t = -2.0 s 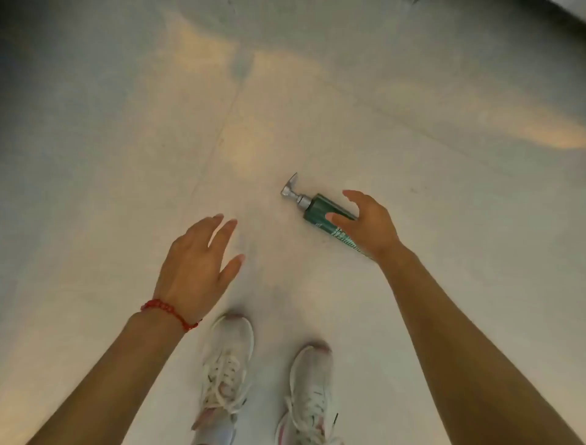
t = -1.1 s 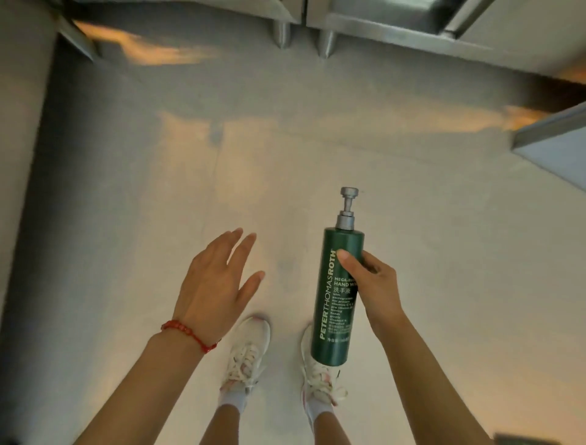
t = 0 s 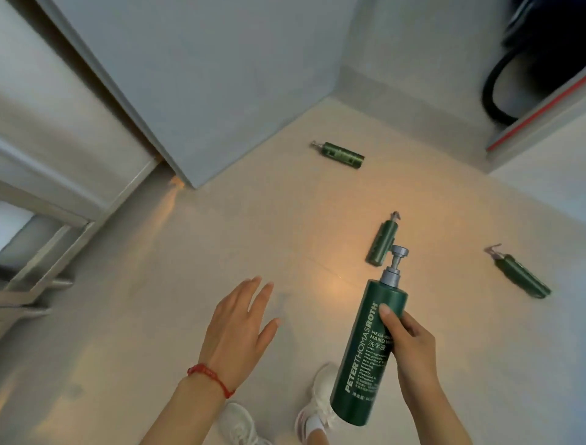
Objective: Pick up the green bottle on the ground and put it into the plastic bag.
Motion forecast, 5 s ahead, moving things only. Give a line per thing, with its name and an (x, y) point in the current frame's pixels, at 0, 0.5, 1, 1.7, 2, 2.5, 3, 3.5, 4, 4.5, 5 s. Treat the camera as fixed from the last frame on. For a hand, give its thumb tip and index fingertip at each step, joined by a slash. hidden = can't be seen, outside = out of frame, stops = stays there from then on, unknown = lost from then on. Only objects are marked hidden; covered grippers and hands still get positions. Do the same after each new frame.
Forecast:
green pump bottle: (371, 344) (508, 325) (508, 229) (450, 232) (442, 239) (485, 205) outside outside hidden hidden hidden
green pump bottle: (383, 241) (383, 241) (383, 241) (383, 241) (389, 242) (432, 201) (524, 157) outside outside hidden hidden
left hand: (279, 310)/(267, 291) (415, 260)/(406, 232) (452, 180)/(449, 163) (400, 224)/(389, 221) (400, 234)/(394, 231) (444, 189)/(440, 185) (544, 141)/(536, 139) outside unknown
right hand: (379, 311)/(371, 310) (525, 294)/(511, 294) (526, 208)/(511, 215) (457, 219)/(450, 226) (447, 226)/(441, 233) (496, 190)/(484, 198) outside outside unknown

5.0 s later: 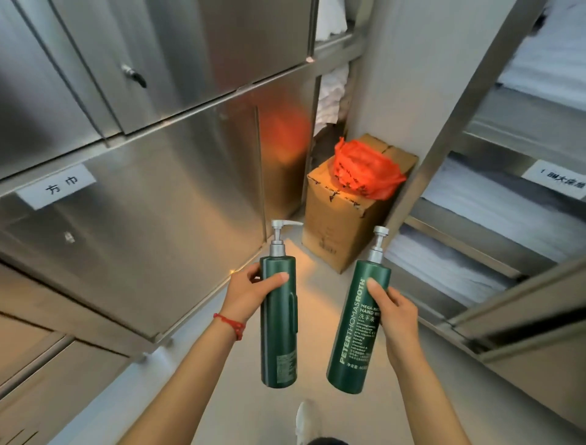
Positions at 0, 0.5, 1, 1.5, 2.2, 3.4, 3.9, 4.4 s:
green pump bottle: (360, 319) (375, 205) (377, 150) (394, 128) (386, 150) (382, 153) stops
green pump bottle: (278, 315) (318, 189) (338, 130) (365, 115) (371, 144) (369, 147) stops
left hand: (286, 273)/(280, 266) (326, 160)/(322, 155) (348, 113)/(347, 104) (373, 105)/(371, 96) (372, 143)/(373, 133) (369, 144)/(371, 134) (359, 133)/(357, 128) (337, 143)/(331, 137)
right hand: (364, 282)/(362, 283) (380, 173)/(379, 176) (383, 126)/(385, 124) (395, 113)/(406, 109) (378, 142)/(392, 138) (378, 146)/(391, 145) (381, 140)/(390, 140) (360, 146)/(365, 141)

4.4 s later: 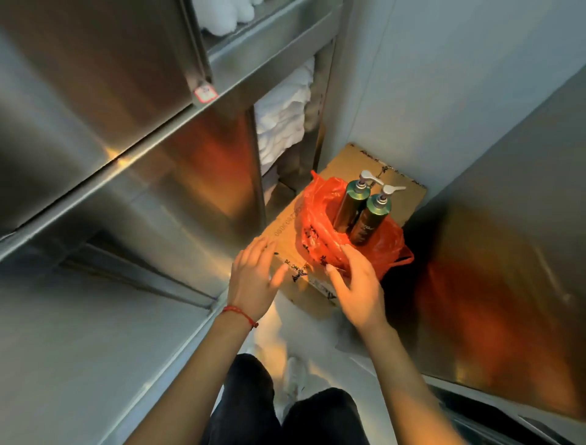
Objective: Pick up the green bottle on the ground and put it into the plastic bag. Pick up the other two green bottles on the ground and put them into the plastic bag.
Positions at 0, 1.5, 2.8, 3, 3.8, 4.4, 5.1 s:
left hand: (284, 262)/(275, 239) outside unknown
right hand: (328, 267)/(340, 245) outside unknown

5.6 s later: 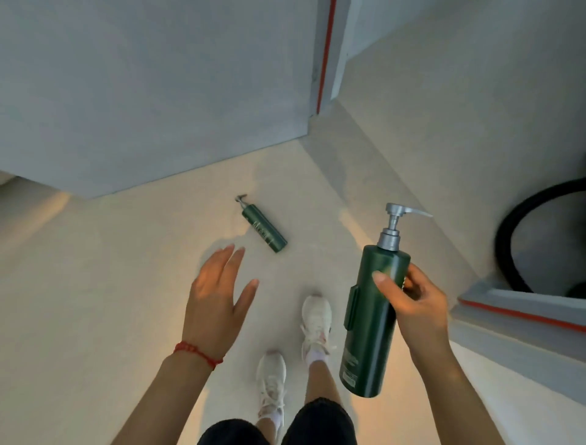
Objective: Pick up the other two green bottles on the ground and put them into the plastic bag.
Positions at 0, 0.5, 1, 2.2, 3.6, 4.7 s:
green pump bottle: (375, 314) (326, 195) (310, 210) (278, 151) hidden hidden
green pump bottle: (263, 227) (263, 227) (263, 227) (219, 174) hidden hidden
left hand: (255, 274)/(241, 253) (253, 193)/(242, 184) (255, 208)/(241, 212) (206, 128)/(202, 119) unknown
right hand: (372, 276)/(379, 265) (312, 166)/(316, 159) (300, 190)/(301, 185) (256, 104)/(256, 98) unknown

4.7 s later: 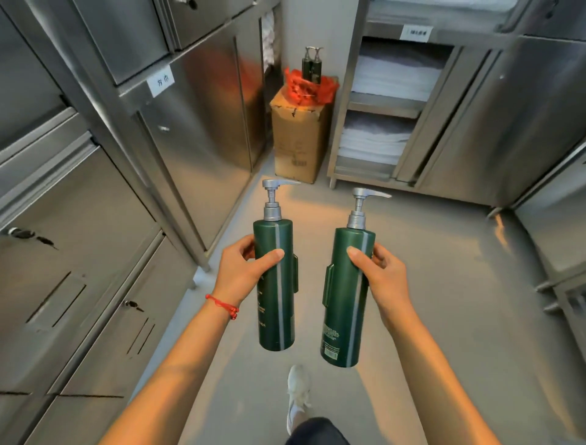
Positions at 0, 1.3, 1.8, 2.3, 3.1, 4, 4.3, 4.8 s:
green pump bottle: (347, 291) (319, 43) (324, 20) (317, 15) (320, 29) (314, 42) stops
green pump bottle: (275, 278) (293, 52) (299, 28) (300, 22) (305, 37) (305, 55) (305, 53) (302, 50)
left hand: (280, 250)/(275, 239) (296, 52)/(294, 44) (301, 32)/(299, 24) (303, 32)/(300, 24) (308, 53)/(303, 46) (307, 74)/(303, 70) stops
right hand: (347, 250)/(351, 241) (322, 52)/(325, 50) (326, 29)/(330, 28) (321, 32)/(331, 27) (319, 50)/(330, 50) (311, 70)/(318, 59) (311, 71)/(318, 65) (311, 70)/(317, 65)

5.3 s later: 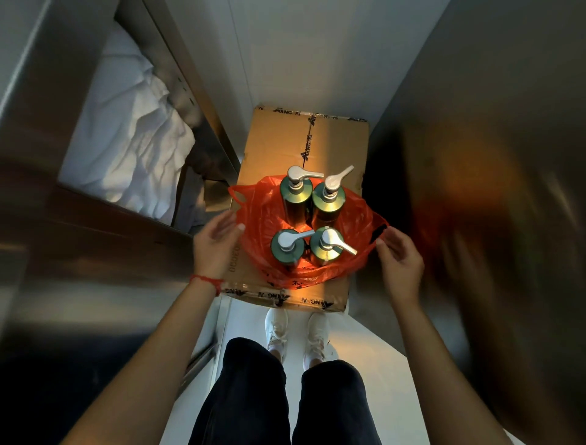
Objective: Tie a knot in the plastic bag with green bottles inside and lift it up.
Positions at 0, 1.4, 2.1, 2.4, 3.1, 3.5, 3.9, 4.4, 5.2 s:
red plastic bag: (307, 234) (317, 217) (309, 208) (312, 208) (310, 207) (310, 207) (306, 209) (303, 212) (312, 209)
left hand: (244, 227)/(232, 210) (252, 153)/(257, 144) (306, 131)/(313, 110) (323, 138)/(333, 129) (327, 138)/(333, 145) (317, 139)/(317, 145) (304, 140)/(308, 146) (306, 135)/(311, 145) (306, 133)/(307, 144)
right hand: (375, 242)/(384, 228) (411, 176)/(408, 173) (342, 138)/(336, 128) (338, 141)/(333, 125) (329, 146)/(322, 127) (333, 150)/(336, 145) (320, 169)/(320, 164) (299, 172)/(308, 157) (320, 146)/(316, 155)

